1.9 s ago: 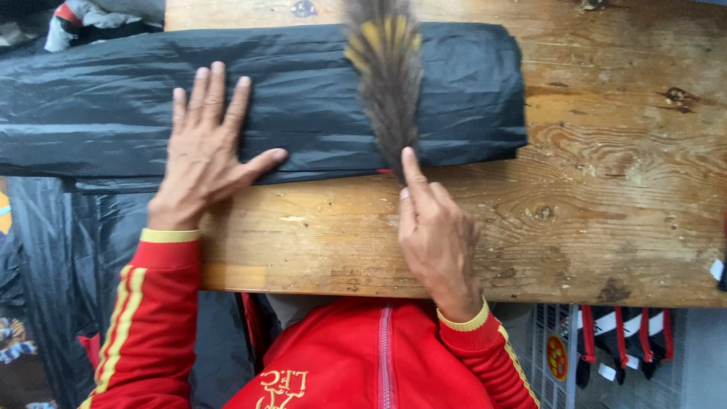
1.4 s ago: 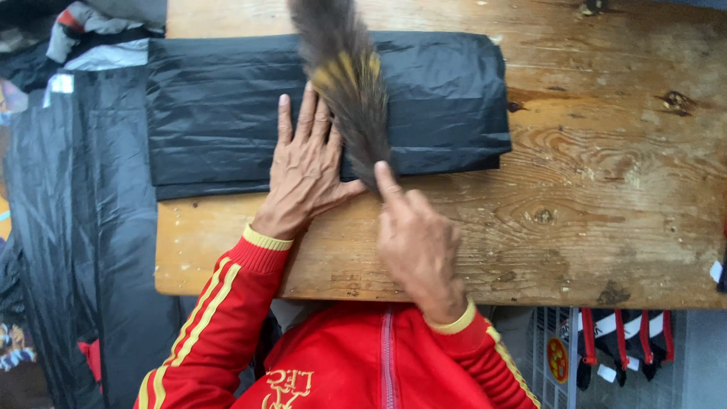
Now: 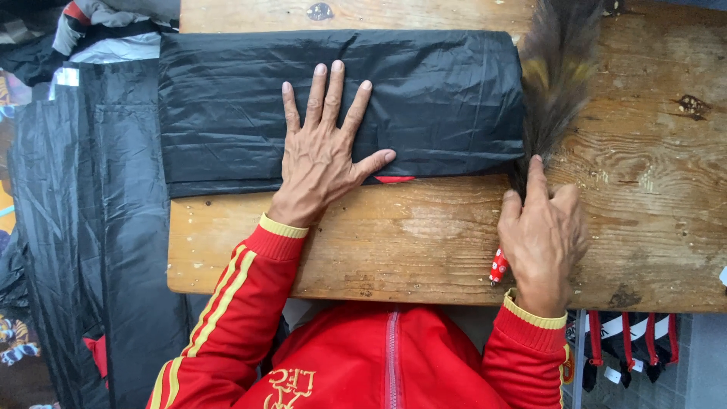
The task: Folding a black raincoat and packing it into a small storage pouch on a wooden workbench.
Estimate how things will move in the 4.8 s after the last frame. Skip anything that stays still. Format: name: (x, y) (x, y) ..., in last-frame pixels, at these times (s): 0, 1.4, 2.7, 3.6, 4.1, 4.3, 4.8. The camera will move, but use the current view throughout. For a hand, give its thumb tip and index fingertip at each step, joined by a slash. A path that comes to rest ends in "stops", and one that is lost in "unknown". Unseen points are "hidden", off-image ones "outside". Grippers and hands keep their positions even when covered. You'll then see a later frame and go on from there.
folded black raincoat: (250, 111) (250, 111) (289, 108) (315, 107) (364, 92) (375, 93) (396, 98)
feather duster with red handle: (538, 142) (551, 121) (582, 151) (556, 147) (568, 143) (459, 145) (460, 154)
left hand: (395, 154)/(369, 80) (417, 177)/(385, 81) (450, 178)/(435, 86) (483, 182)/(470, 90) (465, 182)/(455, 100) (449, 187)/(447, 108) (457, 177)/(461, 122)
right hand: (513, 193)/(537, 160) (422, 74)/(475, 32) (573, 205)/(595, 163) (555, 193)/(562, 156) (562, 193)/(575, 158) (468, 202)/(463, 164) (488, 203)/(477, 163)

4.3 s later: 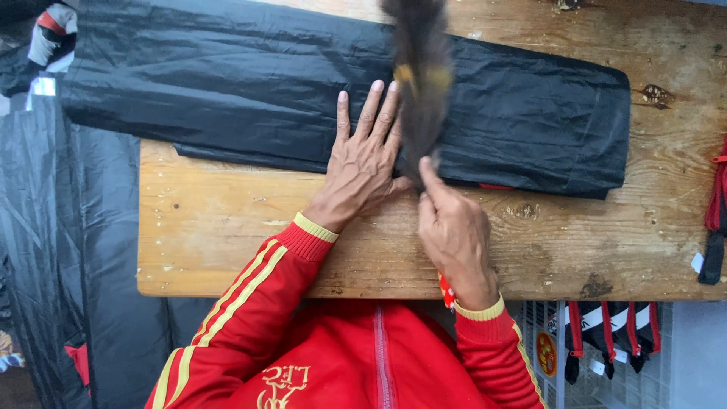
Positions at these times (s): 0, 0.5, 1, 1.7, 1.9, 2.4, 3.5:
folded black raincoat: (341, 93) (363, 98) (396, 97) (400, 95) (403, 97) (423, 93) (442, 94)
feather duster with red handle: (421, 142) (420, 150) (491, 135) (507, 134) (457, 145) (537, 140) (282, 152)
left hand: (415, 184)/(406, 106) (424, 174)/(423, 119) (440, 179)/(459, 137) (422, 177)/(405, 128) (415, 179)/(397, 148) (428, 164)/(450, 141) (464, 229)/(472, 172)
right hand: (430, 197)/(423, 160) (445, 198)/(432, 158) (495, 178)/(496, 139) (502, 181)/(500, 143) (460, 199)/(451, 162) (535, 183)/(540, 144) (309, 192)/(287, 170)

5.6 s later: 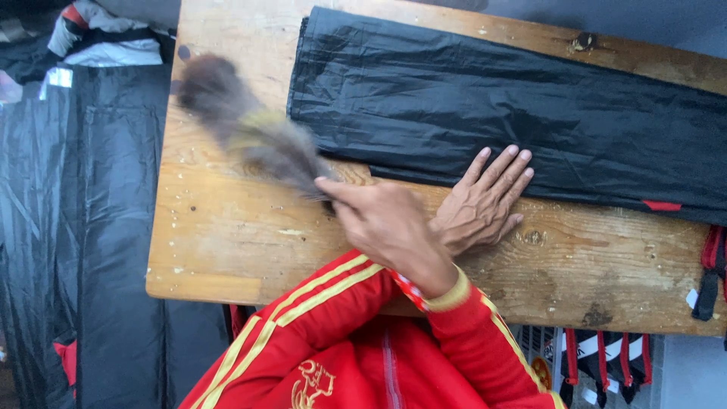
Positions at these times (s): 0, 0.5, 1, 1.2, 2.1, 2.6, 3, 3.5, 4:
folded black raincoat: (540, 123) (535, 123) (428, 113) (417, 114) (422, 116) stops
feather duster with red handle: (304, 176) (335, 152) (468, 151) (453, 155) (472, 163) (465, 172) (388, 196) (382, 192) (400, 179)
left hand: (520, 219)/(534, 170) (512, 199)/(526, 171) (421, 196)/(430, 157) (400, 192)/(377, 151) (408, 182)/(364, 102) (409, 182)/(363, 102) (404, 180)/(364, 102) (400, 179)/(371, 112) (391, 182)/(393, 162)
right hand: (345, 202)/(322, 180) (358, 197)/(336, 171) (473, 191)/(471, 157) (451, 200)/(445, 170) (477, 207)/(478, 179) (480, 216)/(477, 185) (421, 242)/(406, 217) (408, 235)/(392, 209) (420, 224)/(410, 195)

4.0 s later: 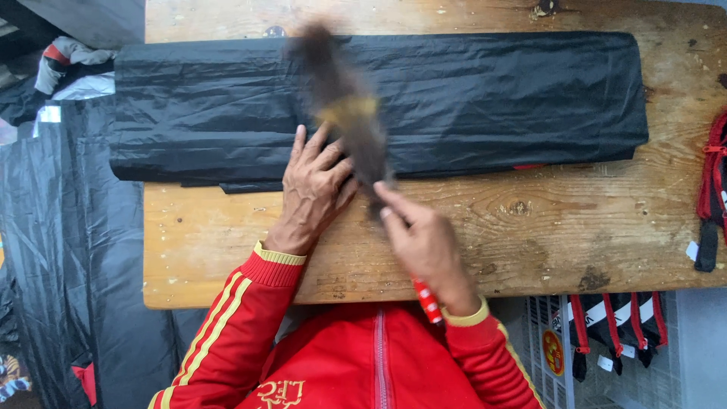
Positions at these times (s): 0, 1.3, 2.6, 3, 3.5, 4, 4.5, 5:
folded black raincoat: (384, 107) (377, 112) (364, 109) (264, 125) (227, 131) (227, 123) stops
feather duster with red handle: (370, 168) (585, 156) (398, 144) (352, 145) (486, 140) (574, 152) (705, 197) (685, 179)
left hand: (366, 174)/(365, 153) (361, 170)/(363, 170) (400, 172)/(384, 118) (333, 168)/(290, 126) (351, 162)/(330, 111) (555, 250)/(580, 189) (663, 302)/(703, 257) (364, 201)/(347, 127)
right hand: (396, 209)/(382, 182) (575, 194)/(589, 167) (407, 184)/(398, 158) (367, 192)/(359, 160) (483, 187)/(483, 160) (557, 201)/(561, 174) (677, 230)/(687, 211) (527, 139)/(552, 105)

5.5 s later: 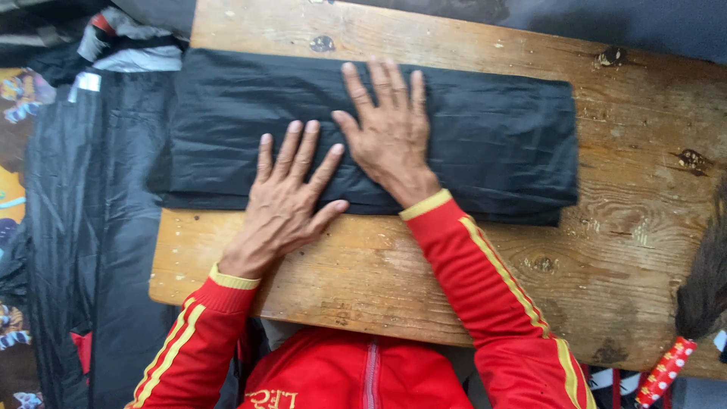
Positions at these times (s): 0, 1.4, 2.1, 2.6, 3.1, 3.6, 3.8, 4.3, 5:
folded black raincoat: (301, 134) (422, 108) (391, 156) (389, 155) (390, 159) (394, 162) (384, 156) stops
feather duster with red handle: (707, 284) (707, 284) (707, 284) (707, 284) (707, 284) (707, 284) (707, 284) outside outside
left hand: (349, 203)/(342, 146) (318, 61)/(335, 42) (330, 228)/(325, 181) (382, 100)/(373, 97) (406, 145)/(407, 106) (409, 157)/(415, 117) (425, 165)/(435, 126) outside/(719, 379) (652, 381)/(711, 371)
right hand: (337, 113)/(348, 66) (544, 119)/(557, 88) (423, 242)/(461, 195) (438, 130)/(457, 106) (441, 130)/(458, 101) (421, 173)/(446, 136) (488, 218)/(508, 191) (708, 355)/outside (702, 345)/outside

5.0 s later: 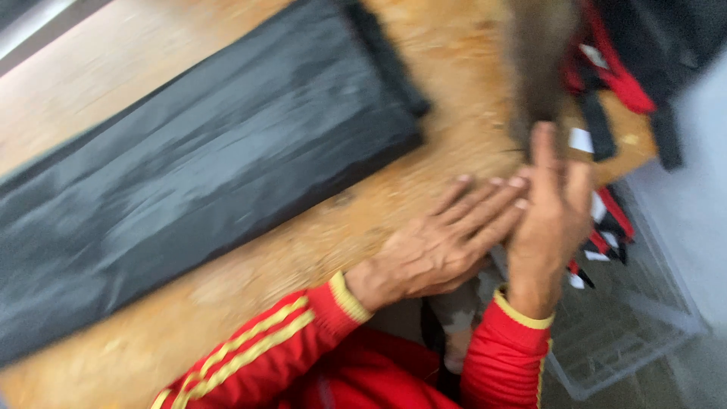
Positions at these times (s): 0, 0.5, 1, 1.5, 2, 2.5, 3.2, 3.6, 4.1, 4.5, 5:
folded black raincoat: (91, 216) (91, 216) (91, 216) (91, 216) (91, 216) (41, 247) (21, 261) (33, 253) stops
feather duster with red handle: (538, 97) (254, 154) (125, 242) (135, 268) (148, 257) (145, 249) (232, 196) (270, 170) (259, 174) (288, 160) (261, 163)
left hand: (492, 249)/(523, 207) (143, 231)/(106, 187) (107, 229)/(74, 191) outside (88, 222)/(19, 191) (56, 247)/outside (145, 217)/(81, 181) (145, 217)/(80, 182) (147, 216)/(84, 181) (148, 217)/(84, 182) (151, 214)/(91, 177)
right hand: (528, 174)/(544, 130) (271, 254)/(264, 200) (159, 303)/(115, 269) (171, 324)/(135, 294) (180, 313)/(142, 279) (169, 313)/(129, 279) (248, 262)/(218, 222) (280, 239)/(258, 200) (274, 240)/(247, 206) (304, 223)/(284, 188) (287, 224)/(257, 192)

